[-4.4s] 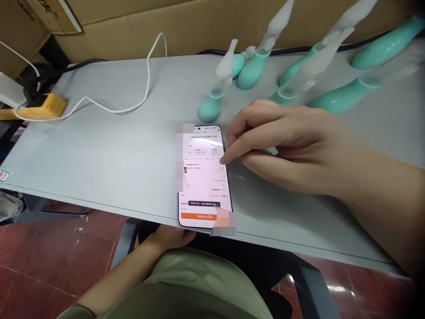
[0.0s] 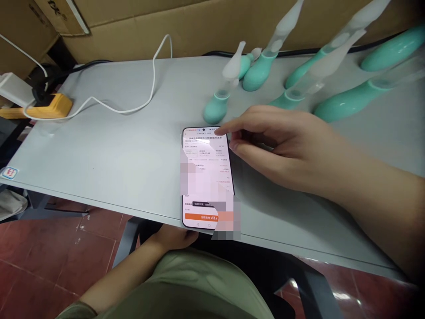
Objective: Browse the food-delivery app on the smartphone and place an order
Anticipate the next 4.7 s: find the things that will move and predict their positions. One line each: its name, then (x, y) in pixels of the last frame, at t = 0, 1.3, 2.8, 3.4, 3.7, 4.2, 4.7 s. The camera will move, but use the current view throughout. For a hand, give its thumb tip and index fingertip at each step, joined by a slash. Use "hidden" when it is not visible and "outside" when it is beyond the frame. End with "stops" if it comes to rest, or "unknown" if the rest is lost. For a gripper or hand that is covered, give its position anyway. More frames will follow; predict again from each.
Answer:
right hand: (231, 142)/(214, 137) (235, 160)/(212, 166) (233, 162)/(211, 163) (232, 157)/(210, 155) (231, 157)/(209, 151) (229, 157)/(207, 152) (230, 155)/(209, 148)

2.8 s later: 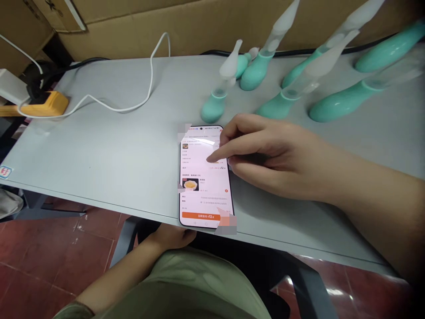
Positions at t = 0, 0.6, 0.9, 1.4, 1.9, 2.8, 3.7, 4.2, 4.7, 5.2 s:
left hand: (193, 228)/(204, 218) (193, 228)/(202, 219) (193, 229)/(202, 219) (193, 229)/(201, 220) (193, 229)/(201, 219) (193, 229)/(202, 220) (193, 230)/(202, 219) (193, 229)/(203, 219) (194, 229)/(203, 219) (199, 235)/(204, 221)
right hand: (229, 160)/(208, 162) (228, 156)/(207, 153) (227, 156)/(206, 150) (225, 156)/(204, 151) (226, 153)/(206, 147) (224, 155)/(205, 149) (230, 152)/(217, 156) (224, 148)/(215, 150) stops

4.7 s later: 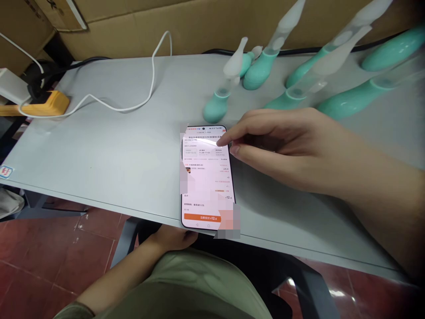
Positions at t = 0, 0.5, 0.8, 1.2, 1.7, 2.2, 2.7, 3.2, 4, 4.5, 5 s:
left hand: (195, 230)/(205, 220) (200, 236)/(205, 222) (201, 238)/(206, 223) (201, 237)/(204, 227) stops
right hand: (229, 149)/(218, 150) (227, 148)/(218, 148) (229, 147)/(219, 148) (232, 145)/(210, 140) (235, 149)/(215, 154) (229, 154)/(216, 156) (228, 156)/(215, 155) (228, 155)/(216, 152) (225, 175)/(235, 156) (225, 163)/(238, 154) (224, 176)/(233, 148)

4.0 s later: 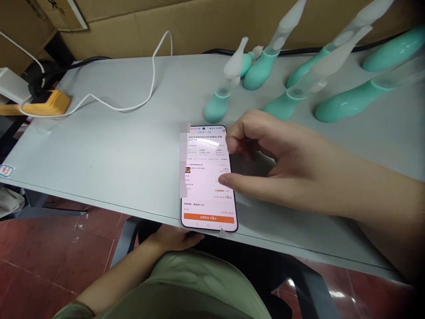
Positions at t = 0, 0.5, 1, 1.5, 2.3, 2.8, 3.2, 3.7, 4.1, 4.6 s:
right hand: (225, 175)/(235, 157) (225, 163)/(238, 155) (225, 176)/(233, 148) (220, 197)/(222, 159) (219, 210)/(215, 169) (221, 209)/(219, 168) (221, 202)/(217, 165) (220, 195)/(218, 162) (227, 175)/(229, 158) (228, 173)/(229, 164)

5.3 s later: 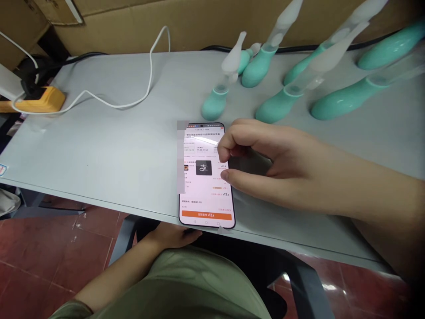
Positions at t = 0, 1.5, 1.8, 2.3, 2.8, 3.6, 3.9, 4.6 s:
right hand: (225, 171)/(224, 163) (239, 185)/(216, 204) (236, 192)/(216, 212) (236, 192)/(201, 210) (243, 187)/(232, 220) (236, 179)/(196, 184) (243, 142)/(222, 148) (238, 148)/(221, 152)

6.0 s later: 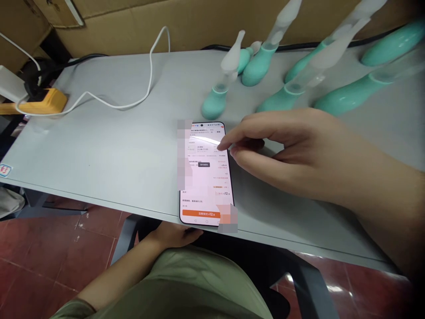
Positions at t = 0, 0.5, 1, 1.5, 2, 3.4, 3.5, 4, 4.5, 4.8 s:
right hand: (238, 148)/(224, 151) (236, 149)/(223, 153) (235, 149)/(222, 152) (234, 150)/(222, 155) (236, 179)/(207, 194) (234, 158)/(212, 166) (234, 157)/(212, 165) (230, 157)/(210, 159) (222, 149)/(200, 134) (227, 145)/(205, 129)

